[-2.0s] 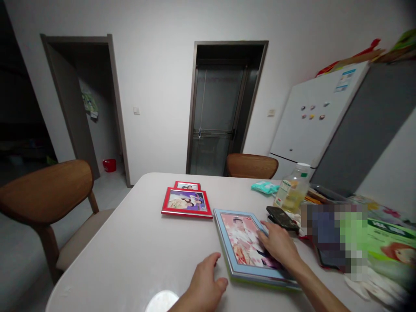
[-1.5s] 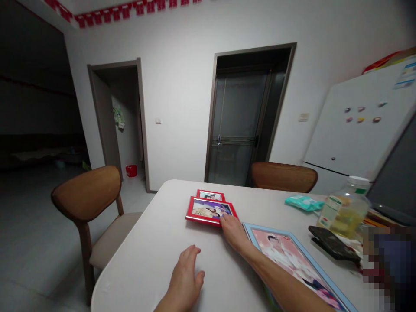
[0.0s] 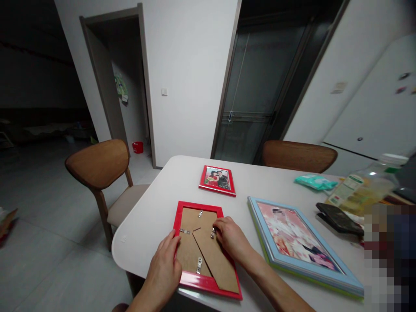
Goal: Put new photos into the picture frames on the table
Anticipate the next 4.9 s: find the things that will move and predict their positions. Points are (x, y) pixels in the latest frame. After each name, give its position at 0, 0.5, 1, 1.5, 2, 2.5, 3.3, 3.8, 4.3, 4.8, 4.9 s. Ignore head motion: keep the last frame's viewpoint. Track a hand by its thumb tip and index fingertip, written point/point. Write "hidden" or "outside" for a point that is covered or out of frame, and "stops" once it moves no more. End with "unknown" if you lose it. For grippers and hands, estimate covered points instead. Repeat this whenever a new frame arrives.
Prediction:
larger red picture frame: (203, 245) (202, 246) (203, 245) (202, 246) (203, 247) (206, 263) (217, 247) (215, 246) (211, 245) stops
larger brown backing board: (203, 245) (201, 244) (202, 243) (200, 244) (201, 243) (194, 231) (147, 237) stops
purple wedding photo with cream card: hidden hidden hidden hidden hidden hidden (210, 235) (172, 233) (179, 238) (181, 214) (174, 216)
left hand: (172, 262)/(179, 238) (175, 253)/(179, 236) (174, 253)/(179, 237) (176, 252)/(180, 237) (176, 253)/(180, 235) (173, 225)/(176, 224) (225, 272)/(219, 235) (154, 241)/(152, 223) (163, 261)/(166, 237) (167, 241)/(173, 224) (166, 232)/(169, 218)
right hand: (220, 233)/(212, 233) (199, 266)/(193, 269) (185, 228)/(185, 232) (199, 217)/(197, 214) (208, 255)/(202, 238) (209, 234)/(207, 218) (232, 225)/(236, 206) (235, 231)/(234, 218) (217, 231)/(215, 219) (196, 217)/(192, 211) (197, 218)/(193, 216)

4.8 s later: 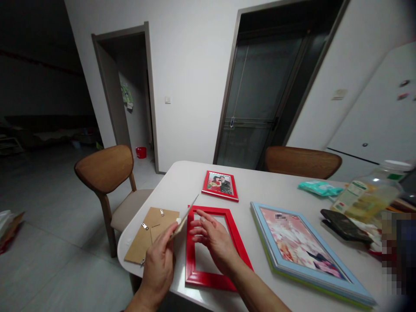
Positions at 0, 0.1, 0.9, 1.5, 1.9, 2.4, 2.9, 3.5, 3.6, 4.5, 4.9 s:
larger red picture frame: (214, 244) (214, 244) (214, 244) (214, 244) (214, 244) (214, 244) (214, 244) (214, 244) (214, 244) (208, 234) (207, 236)
larger brown backing board: (153, 236) (153, 236) (153, 236) (153, 236) (153, 236) (155, 239) (200, 240) (207, 234) stops
purple wedding photo with cream card: (185, 217) (179, 218) (217, 240) (216, 240) (214, 240) (215, 242) (215, 242) hidden hidden hidden hidden
left hand: (171, 243)/(178, 226) (170, 234)/(173, 221) (205, 288)/(209, 258) (207, 289)/(211, 261) (204, 286)/(213, 270) (132, 274)/(142, 251) (191, 272)/(194, 256) (205, 285)/(205, 268) (203, 283)/(204, 270) (199, 279)/(200, 269) (198, 280)/(201, 269)
right hand: (199, 220)/(196, 215) (201, 221)/(196, 219) (228, 226)/(221, 219) (223, 234)/(228, 227) (220, 235)/(219, 228) (154, 272)/(159, 246) (223, 265)/(211, 247) (220, 264)/(210, 251) (216, 268)/(207, 259) (224, 236)/(223, 241) (194, 228)/(192, 232)

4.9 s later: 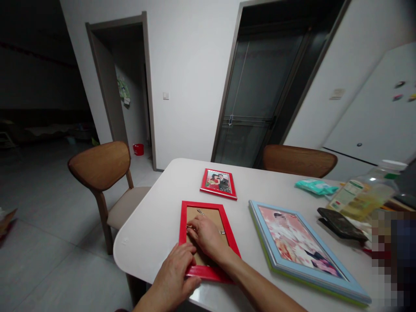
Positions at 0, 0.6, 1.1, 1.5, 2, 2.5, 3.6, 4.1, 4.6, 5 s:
larger red picture frame: (208, 238) (206, 239) (207, 241) (223, 223) (299, 228) (296, 234) (299, 238) stops
smaller red picture frame: (218, 183) (218, 183) (218, 183) (218, 183) (218, 183) (218, 183) (212, 235) (220, 245) (189, 228) (198, 234)
larger brown backing board: (207, 237) (206, 239) (208, 241) (217, 218) hidden hidden hidden hidden hidden hidden
purple wedding photo with cream card: hidden hidden hidden hidden (294, 226) (291, 232) (299, 237) stops
red-dress couple photo with white backing sheet: (218, 182) (218, 182) (218, 182) (218, 182) (218, 182) (218, 182) (212, 233) (219, 240) hidden hidden
left hand: (197, 280)/(200, 269) (196, 283)/(198, 270) (196, 280)/(198, 266) (208, 260)/(208, 261) (289, 249)/(276, 222) (253, 248)/(247, 227) (233, 311)/(223, 260) (230, 295)/(232, 272) (173, 242)/(165, 226) (179, 261)/(175, 239)
right hand: (192, 227)/(190, 230) (197, 215)/(195, 216) (205, 202)/(205, 205) (222, 228)/(212, 231) (314, 225)/(310, 212) (295, 218)/(291, 208) (239, 241)/(232, 229) unknown

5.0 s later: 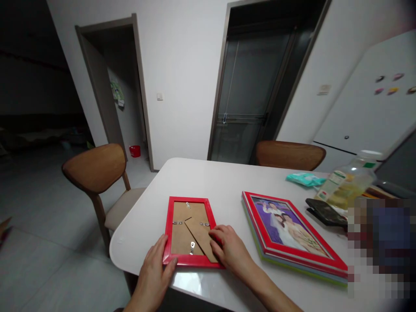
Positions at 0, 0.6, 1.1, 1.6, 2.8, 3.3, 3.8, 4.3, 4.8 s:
smaller red picture frame: (192, 230) (194, 232) (195, 232) (196, 232) (201, 242) (201, 236) (206, 233) (207, 237) (209, 239)
smaller brown backing board: (192, 229) (190, 230) (191, 228) (192, 229) (192, 232) (145, 232) (139, 232) stops
red-dress couple photo with white backing sheet: hidden hidden hidden hidden hidden (200, 236) (204, 228) (173, 226) (179, 231)
left hand: (173, 255)/(169, 235) (172, 240)/(172, 222) (173, 240)/(173, 222) (172, 241)/(173, 222) (182, 236)/(180, 226) (140, 229)/(143, 227) (204, 252)/(197, 220) (157, 229)/(153, 212) (159, 247)/(163, 227)
right hand: (213, 240)/(207, 235) (207, 219)/(204, 218) (190, 251)/(186, 250) (180, 219)/(181, 222) (204, 235)/(198, 217) (219, 228)/(218, 214) (221, 220)/(224, 202) (227, 226)/(227, 212) (224, 227)/(222, 216)

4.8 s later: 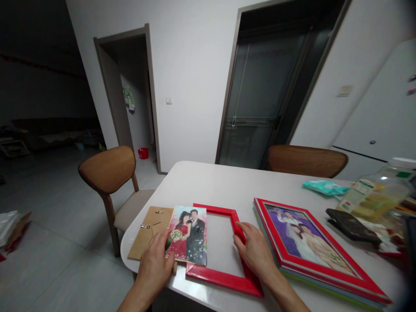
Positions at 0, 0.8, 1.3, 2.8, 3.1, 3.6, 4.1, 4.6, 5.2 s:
smaller red picture frame: (219, 245) (216, 240) (216, 240) (216, 240) (216, 240) (216, 240) (216, 240) (216, 240) (209, 232)
smaller brown backing board: (153, 232) (153, 232) (153, 232) (153, 232) (153, 232) (150, 237) (211, 237) (213, 230) (208, 228)
red-dress couple photo with white backing sheet: (188, 235) (187, 211) (224, 239) (216, 238) (215, 239) (216, 239) hidden hidden hidden
left hand: (169, 250)/(172, 230) (180, 228)/(181, 212) (202, 262)/(200, 237) (199, 272)/(208, 260) (177, 274)/(181, 245) (139, 269)/(145, 249) (210, 268)/(212, 255) (204, 276)/(205, 263) (199, 271)/(202, 261)
right hand: (235, 235)/(233, 223) (207, 216)/(206, 208) (240, 231)/(229, 218) (228, 228)/(226, 221) (225, 231)/(227, 221) (160, 264)/(157, 241) (237, 264)/(225, 250) (223, 259)/(214, 248) (220, 251)/(213, 239)

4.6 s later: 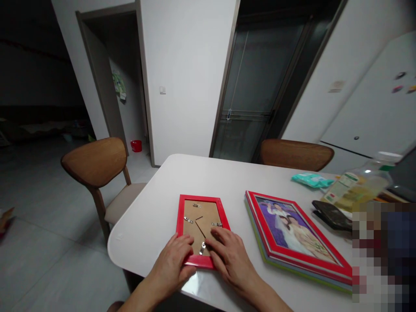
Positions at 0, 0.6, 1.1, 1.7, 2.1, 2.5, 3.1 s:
smaller red picture frame: (203, 230) (199, 229) (201, 229) (197, 230) stops
smaller brown backing board: (203, 228) (198, 226) (201, 228) (197, 228) (197, 227) (196, 230) (194, 230)
left hand: (194, 270)/(195, 257) (189, 266)/(191, 256) (190, 267)/(191, 257) (186, 268)/(191, 254) (185, 269)/(191, 252) (188, 272)/(188, 257) (186, 260)/(184, 253)
right hand: (213, 252)/(204, 242) (210, 245)/(203, 234) (218, 221)/(215, 225) (193, 218)/(190, 219) (187, 216)/(186, 222) (196, 201)/(197, 201) (215, 197)/(212, 197)

